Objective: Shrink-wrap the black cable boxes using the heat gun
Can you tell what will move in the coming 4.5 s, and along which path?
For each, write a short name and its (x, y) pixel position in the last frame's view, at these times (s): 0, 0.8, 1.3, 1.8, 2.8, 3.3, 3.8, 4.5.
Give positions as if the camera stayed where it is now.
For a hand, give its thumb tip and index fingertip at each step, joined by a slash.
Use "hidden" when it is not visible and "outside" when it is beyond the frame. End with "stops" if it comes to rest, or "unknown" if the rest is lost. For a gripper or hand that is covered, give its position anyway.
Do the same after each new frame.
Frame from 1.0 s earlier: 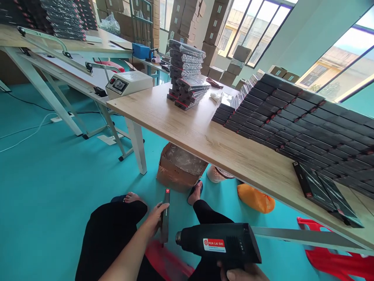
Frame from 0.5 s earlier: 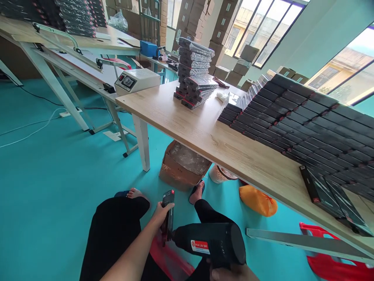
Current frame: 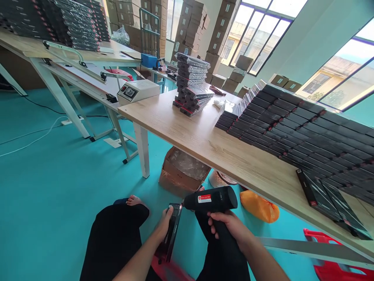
black heat gun: (213, 201) (214, 223) (221, 234) (217, 222) (233, 218) (221, 213) (207, 226) (222, 200)
black cable box: (169, 233) (168, 222) (168, 221) (173, 229) (174, 226) (173, 229) (172, 222) (174, 219)
right hand: (209, 213)/(209, 215) (212, 248)/(208, 246) (216, 253)/(208, 250) (213, 243)/(208, 243) (230, 228)/(222, 229) (218, 232)/(211, 231) (212, 249)/(213, 251) (218, 224)/(217, 222)

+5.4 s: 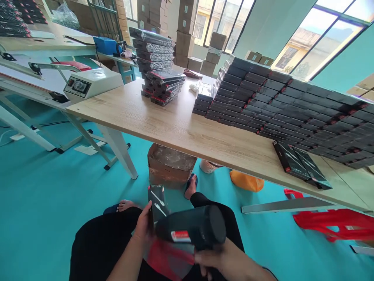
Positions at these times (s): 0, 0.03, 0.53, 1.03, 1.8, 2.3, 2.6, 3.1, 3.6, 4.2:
black heat gun: (196, 227) (199, 218) (200, 220) (201, 210) (197, 217) (208, 207) (216, 213) (212, 224) (207, 215) (200, 196)
black cable box: (158, 206) (157, 206) (152, 209) (154, 207) (151, 206) (152, 206) (153, 207) (154, 210) (161, 218) (163, 222)
left hand: (156, 202)/(163, 200) (155, 201)/(162, 200) (146, 203)/(150, 202) (146, 203)/(148, 203) (147, 203)/(148, 203) (146, 205)/(147, 200) (148, 208)/(149, 198) (149, 210)/(150, 204) (157, 214)/(156, 211) (160, 213)/(158, 213)
right hand: (200, 253)/(200, 253) (199, 245)/(199, 246) (195, 245)/(194, 242) (191, 237)/(190, 240) (193, 239)/(191, 240) (200, 225)/(197, 225) (212, 232)/(206, 231) (208, 247)/(203, 245) (202, 235)/(197, 234) (196, 217)/(195, 215)

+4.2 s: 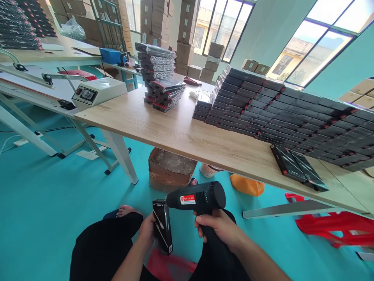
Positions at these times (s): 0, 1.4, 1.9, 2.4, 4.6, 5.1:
black heat gun: (200, 197) (219, 209) (197, 209) (200, 191) (206, 220) (218, 224)
black cable box: (163, 226) (160, 228) (161, 227) (161, 226) hidden (154, 216)
left hand: (160, 217)/(157, 217) (161, 210)/(163, 212) unknown
right hand: (196, 219)/(194, 217) (218, 219)/(210, 222) (197, 237)/(197, 237) (197, 213)/(197, 211) (202, 237)/(199, 238) (219, 246)/(211, 245)

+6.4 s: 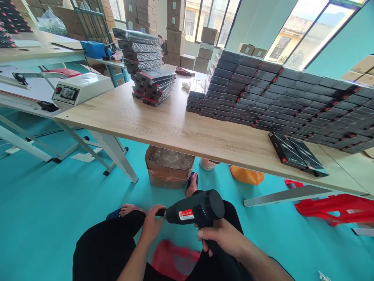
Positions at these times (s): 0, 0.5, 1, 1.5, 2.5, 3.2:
black heat gun: (198, 209) (218, 202) (202, 208) (211, 202) (210, 240) (200, 207)
black cable box: (160, 212) (168, 210) (161, 212) (166, 209) (155, 220) (162, 223)
left hand: (161, 218)/(166, 208) (161, 217)/(165, 207) (161, 217)/(164, 207) (159, 214)/(161, 208) (148, 202)/(157, 201) (160, 211)/(159, 205)
right hand: (200, 232)/(199, 228) (216, 217)/(213, 218) (199, 233)/(198, 230) (206, 224)/(205, 221) (218, 271)/(215, 267) (203, 235)/(201, 230)

